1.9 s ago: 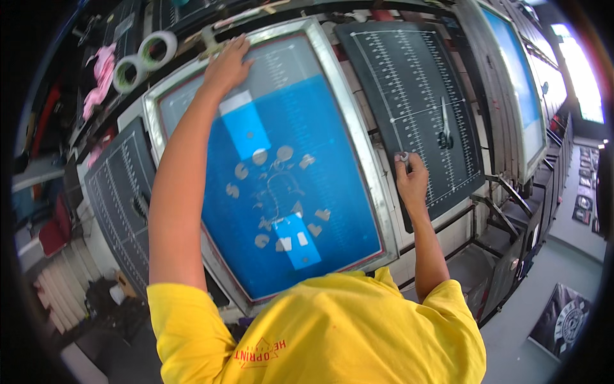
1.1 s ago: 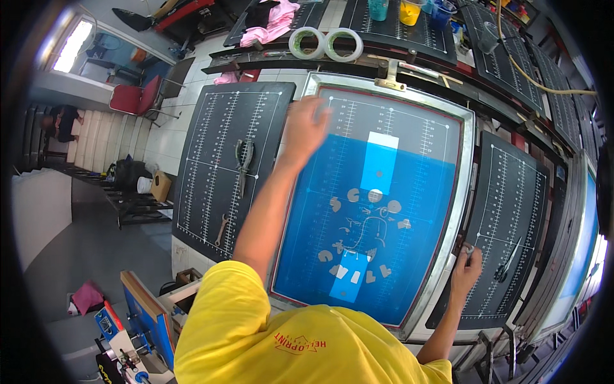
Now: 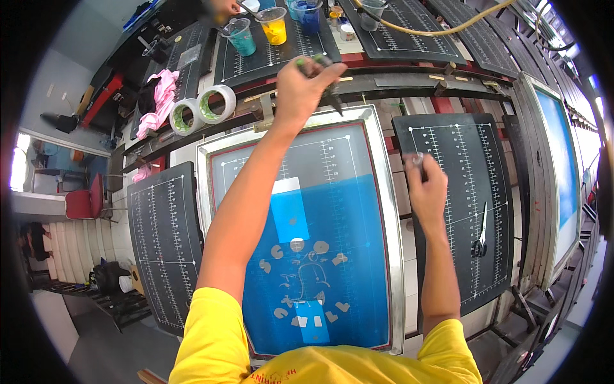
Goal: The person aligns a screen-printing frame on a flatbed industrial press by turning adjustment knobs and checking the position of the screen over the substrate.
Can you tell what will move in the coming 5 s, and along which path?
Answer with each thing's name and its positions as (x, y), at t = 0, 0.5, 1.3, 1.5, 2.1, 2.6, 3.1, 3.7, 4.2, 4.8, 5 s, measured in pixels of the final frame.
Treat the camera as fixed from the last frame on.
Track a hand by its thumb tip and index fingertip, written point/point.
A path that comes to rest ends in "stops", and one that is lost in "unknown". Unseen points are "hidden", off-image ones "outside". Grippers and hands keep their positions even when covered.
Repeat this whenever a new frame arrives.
green and black pliers: (324, 82) (370, 68) (373, 71) (379, 68) (381, 69) (382, 70) (382, 71) (375, 77) stops
silver wrench: (419, 165) (387, 79) (390, 80) (395, 79) (397, 78) (399, 79) (397, 80) (391, 85) (389, 88) (395, 90) (418, 85)
left hand: (340, 67)/(318, 75) (381, 61)/(365, 67) (367, 61)/(369, 72) (370, 57)/(374, 68) (369, 66)/(368, 75) (375, 65)/(371, 74) (376, 67)/(370, 75) (372, 73)/(366, 77) (384, 72)/(387, 64) (383, 54)/(395, 72) (380, 51)/(393, 71)
right hand: (410, 164)/(412, 161) (371, 80)/(380, 75) (383, 74)/(386, 69) (388, 72)/(393, 66) (390, 72)/(395, 65) (391, 75)/(396, 67) (388, 76)/(393, 67) (382, 81)/(387, 72) (380, 84)/(387, 76) (386, 87)/(387, 93) (411, 89)/(408, 87)

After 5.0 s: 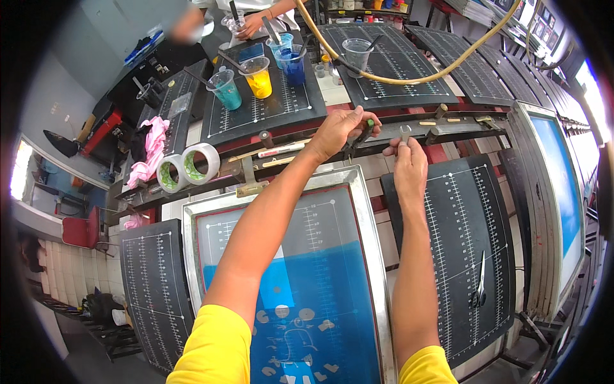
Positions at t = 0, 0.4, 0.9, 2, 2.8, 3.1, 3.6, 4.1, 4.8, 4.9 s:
silver wrench: (406, 137) (386, 159) (377, 162) (372, 161) (384, 156) (381, 155) (370, 155) (381, 152) (382, 159) (381, 159)
left hand: (362, 104)/(378, 125) (364, 107)/(379, 125) (367, 108)/(380, 126) stops
right hand: (399, 143)/(395, 140) (398, 162)/(393, 158) (383, 163)/(377, 161) (384, 164)/(370, 161) (383, 149)/(389, 155) (395, 139)/(384, 152) (380, 135)/(370, 144) (399, 137)/(384, 144) (406, 146)/(389, 152) (405, 145)/(388, 152)

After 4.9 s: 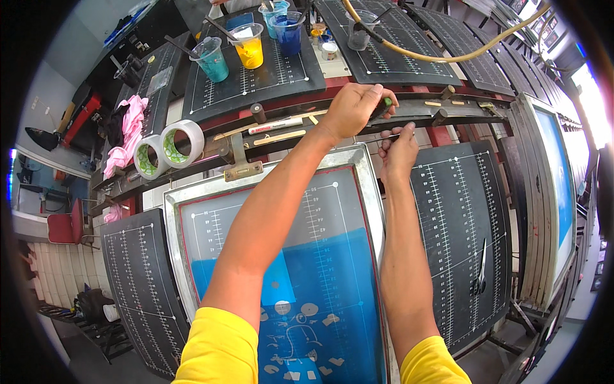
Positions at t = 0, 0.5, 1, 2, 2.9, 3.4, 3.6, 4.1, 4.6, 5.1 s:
right hand: (412, 124)/(393, 131) (402, 118)/(388, 131) (389, 116)/(380, 125) (384, 115)/(379, 121) (404, 123)/(389, 128) (403, 120)/(389, 129) (403, 119)/(387, 129) (396, 116)/(383, 130) (391, 114)/(380, 119) (380, 115)/(374, 126)

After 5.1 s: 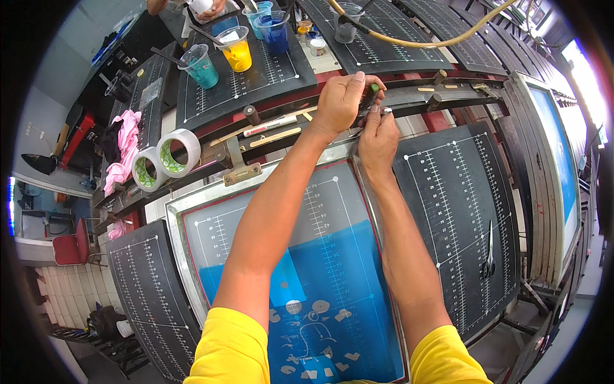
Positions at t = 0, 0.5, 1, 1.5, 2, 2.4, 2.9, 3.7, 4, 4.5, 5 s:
aluminum screen-printing frame with blue mesh: (294, 276) (294, 276) (294, 276) (294, 276) (294, 276) (294, 276) (294, 276) (294, 276) (294, 276) (303, 275) (302, 266)
green and black pliers: (367, 97) (367, 96) (368, 97) (368, 97) (365, 104) (369, 110) (277, 105) (188, 350) (189, 357) (190, 370) (192, 368)
silver wrench: (374, 119) (372, 116) (370, 115) (364, 117) (374, 123) (393, 129) (402, 127) (454, 258) (467, 271) (472, 282) (472, 282)
left hand: (362, 72)/(383, 90) (362, 72)/(384, 89) (361, 72)/(383, 88) (361, 72)/(383, 88) (365, 84)/(381, 91) (359, 110)/(386, 98) (235, 104)/(242, 65) (176, 346)/(173, 336) (189, 344)/(185, 337) (206, 359)/(198, 352) (233, 369)/(234, 361)
right hand: (373, 105)/(368, 117) (365, 108)/(366, 108) (361, 109)/(362, 112) (352, 112)/(357, 114) (369, 112)/(364, 122) (418, 122)/(401, 123) (432, 116)/(410, 107) (449, 259)/(456, 254) (468, 265)/(474, 259) (420, 338)/(418, 326) (417, 331)/(411, 330)

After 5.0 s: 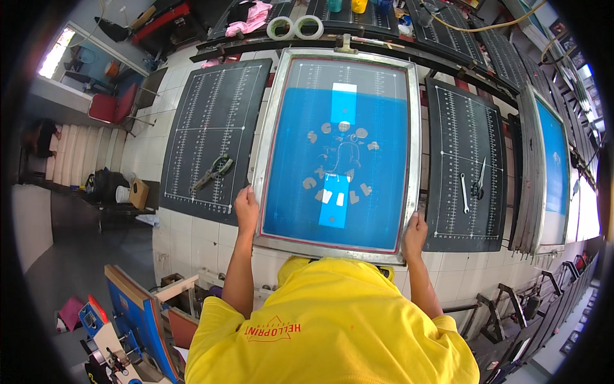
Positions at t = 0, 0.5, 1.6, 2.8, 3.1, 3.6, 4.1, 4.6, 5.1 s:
left hand: (250, 188)/(253, 187) (251, 186)/(254, 198) (250, 189)/(255, 199) (252, 188)/(258, 197) (249, 189)/(256, 197) (250, 190)/(253, 193) (249, 195)/(257, 197) (255, 197)/(259, 205) (248, 197)/(253, 200)

